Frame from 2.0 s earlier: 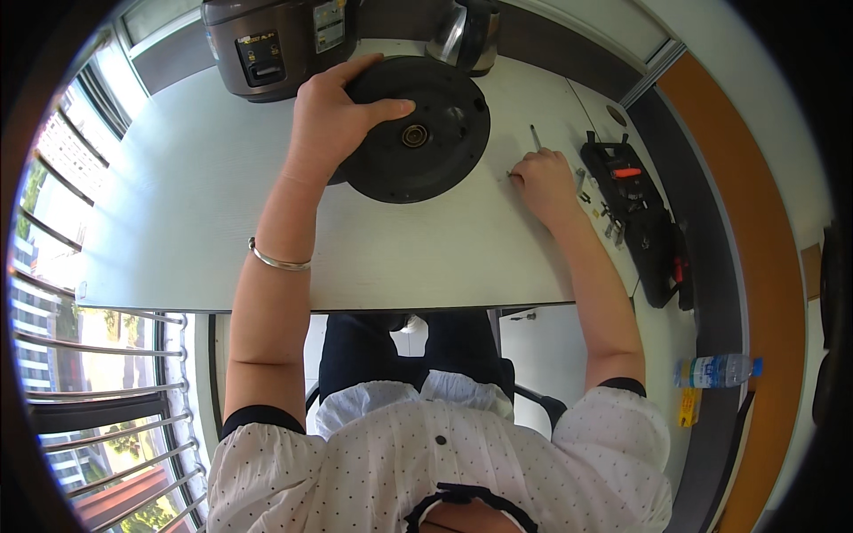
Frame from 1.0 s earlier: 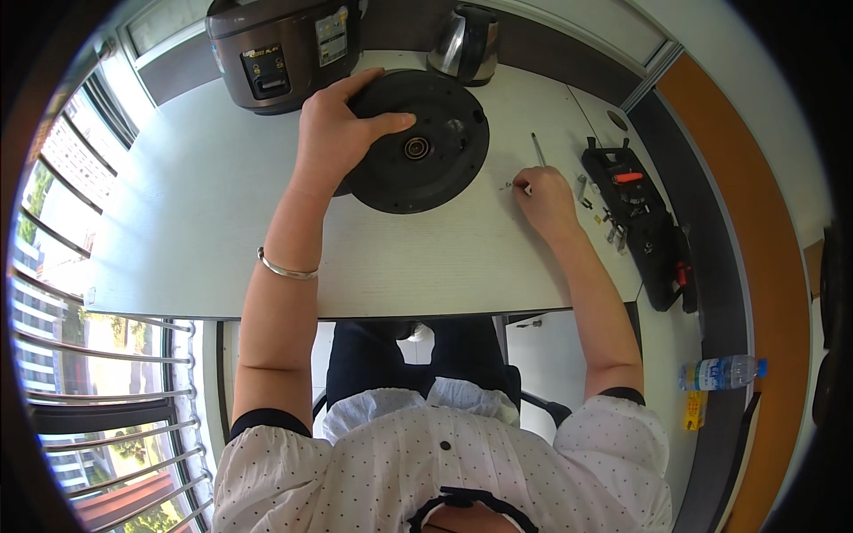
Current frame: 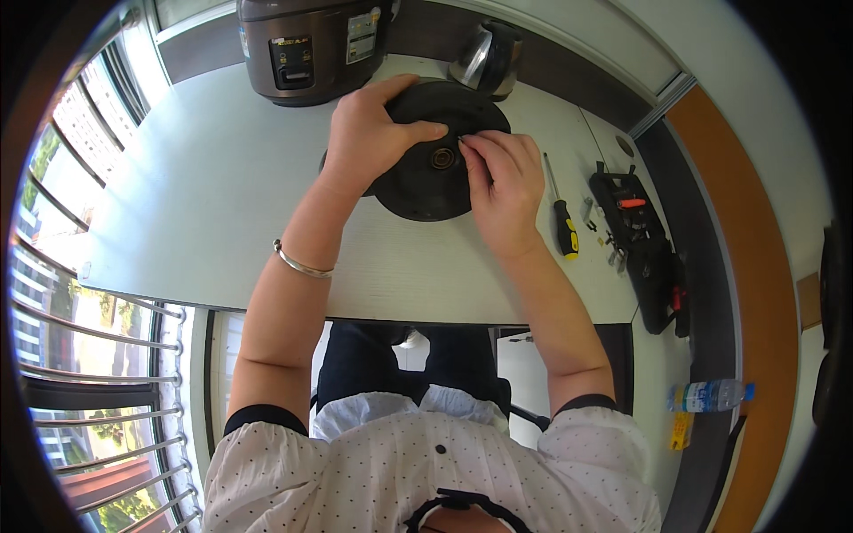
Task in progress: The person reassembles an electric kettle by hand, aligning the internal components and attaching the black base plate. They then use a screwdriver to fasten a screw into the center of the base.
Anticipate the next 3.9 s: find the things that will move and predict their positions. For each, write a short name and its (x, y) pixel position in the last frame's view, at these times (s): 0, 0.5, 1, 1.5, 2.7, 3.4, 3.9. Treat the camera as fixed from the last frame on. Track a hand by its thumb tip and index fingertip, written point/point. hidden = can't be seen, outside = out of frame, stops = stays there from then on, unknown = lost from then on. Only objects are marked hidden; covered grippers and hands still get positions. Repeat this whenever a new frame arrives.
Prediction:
electric kettle with round black base plate: (439, 153) (442, 154) (443, 154) (443, 155) (443, 157) (444, 157) (452, 167)
left hand: (438, 130)/(414, 84) (441, 132)/(416, 83) (442, 132)/(417, 83) (442, 132)/(416, 85) (443, 134)/(418, 88) (443, 135)/(418, 89) (449, 150)/(424, 98)
right hand: (466, 149)/(471, 140) (466, 149)/(469, 138) (466, 145)/(475, 139) (460, 142)/(473, 140) (461, 150)/(469, 141) (483, 147)/(523, 128) (481, 146)/(485, 113)

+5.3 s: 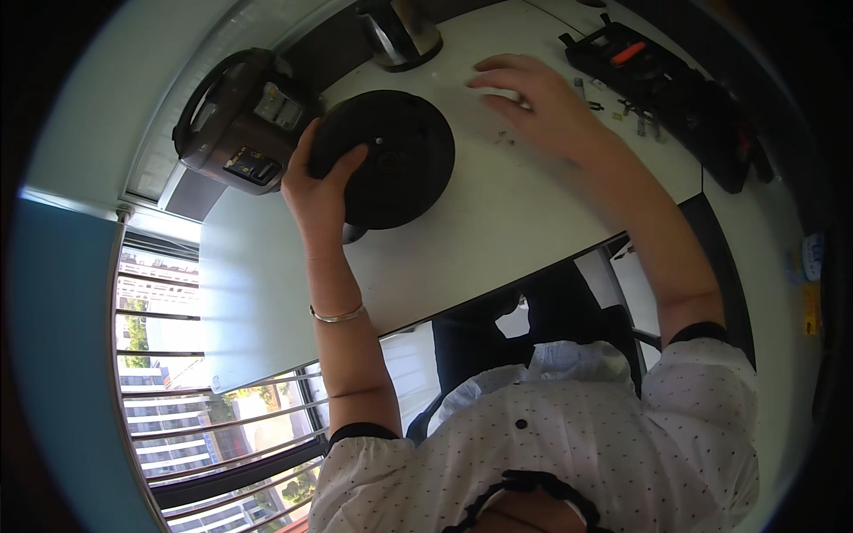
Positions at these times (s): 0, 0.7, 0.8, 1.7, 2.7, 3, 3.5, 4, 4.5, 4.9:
black and yellow screwdriver: hidden (552, 115) (553, 115) (545, 175) (482, 215) (480, 213) (469, 216) (460, 223) (459, 213) (465, 209)
right hand: (497, 99)/(472, 81) (595, 163)/(576, 155) (594, 161)/(575, 153) (600, 242)/(622, 201) (543, 275)/(557, 238) (541, 273)/(555, 232) (528, 280)/(543, 264) (517, 292)/(535, 257) (532, 269)/(535, 219) (548, 247)/(551, 200)

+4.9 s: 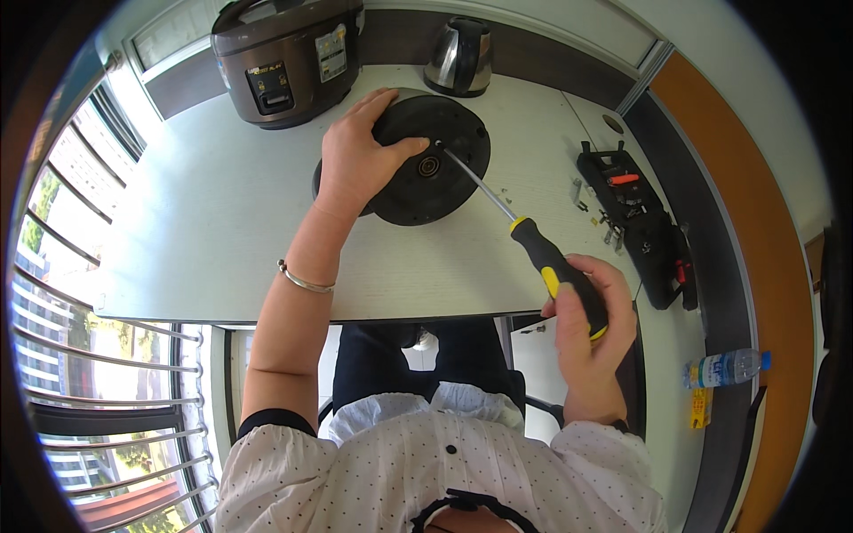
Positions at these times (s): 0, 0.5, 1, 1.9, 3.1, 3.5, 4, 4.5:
right hand: (555, 293)/(569, 260) (567, 294)/(565, 249) (566, 287)/(569, 262) (565, 284)/(569, 261) (572, 281)/(571, 247) (561, 285)/(573, 256) (559, 287)/(570, 252) (565, 274)/(565, 258)

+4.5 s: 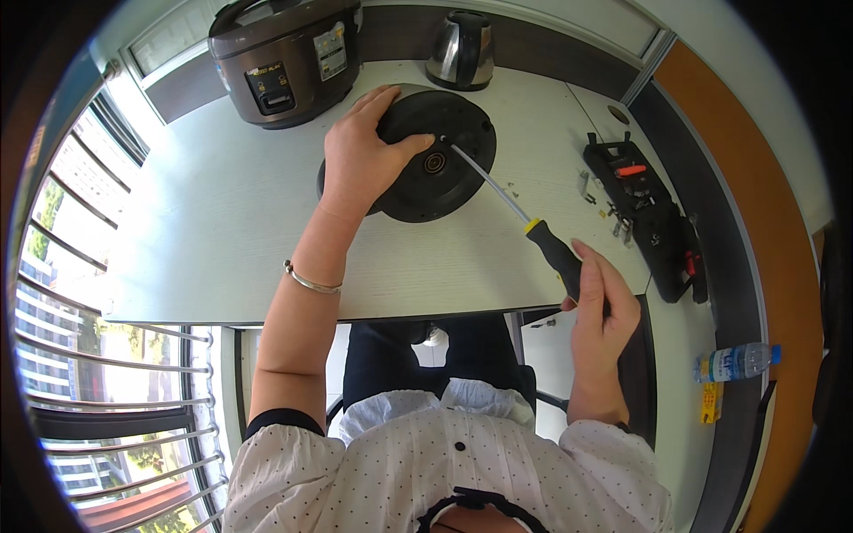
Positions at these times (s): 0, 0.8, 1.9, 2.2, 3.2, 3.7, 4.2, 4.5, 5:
electric kettle with round black base plate: (433, 157) (435, 157) (434, 158) (434, 157) (432, 160) (433, 160) (431, 161) (418, 160) (416, 161)
black and yellow screwdriver: (542, 237) (543, 240) (534, 248) (528, 252) (551, 254) (531, 253) (524, 252) (511, 255) (555, 220)
left hand: (425, 139)/(397, 94) (425, 139)/(397, 94) (424, 140)/(397, 94) (425, 139)/(398, 94) (423, 142)/(395, 97) (424, 142)/(395, 97) (423, 143)/(394, 96) (403, 145)/(381, 100) (394, 140)/(380, 93)
right hand: (575, 269)/(574, 252) (582, 254)/(559, 264) (570, 258)/(534, 261) (560, 262)/(526, 266) (556, 331)/(563, 274) (542, 317)/(549, 272) (535, 318)/(540, 273) (522, 325)/(517, 290) (573, 275)/(561, 228)

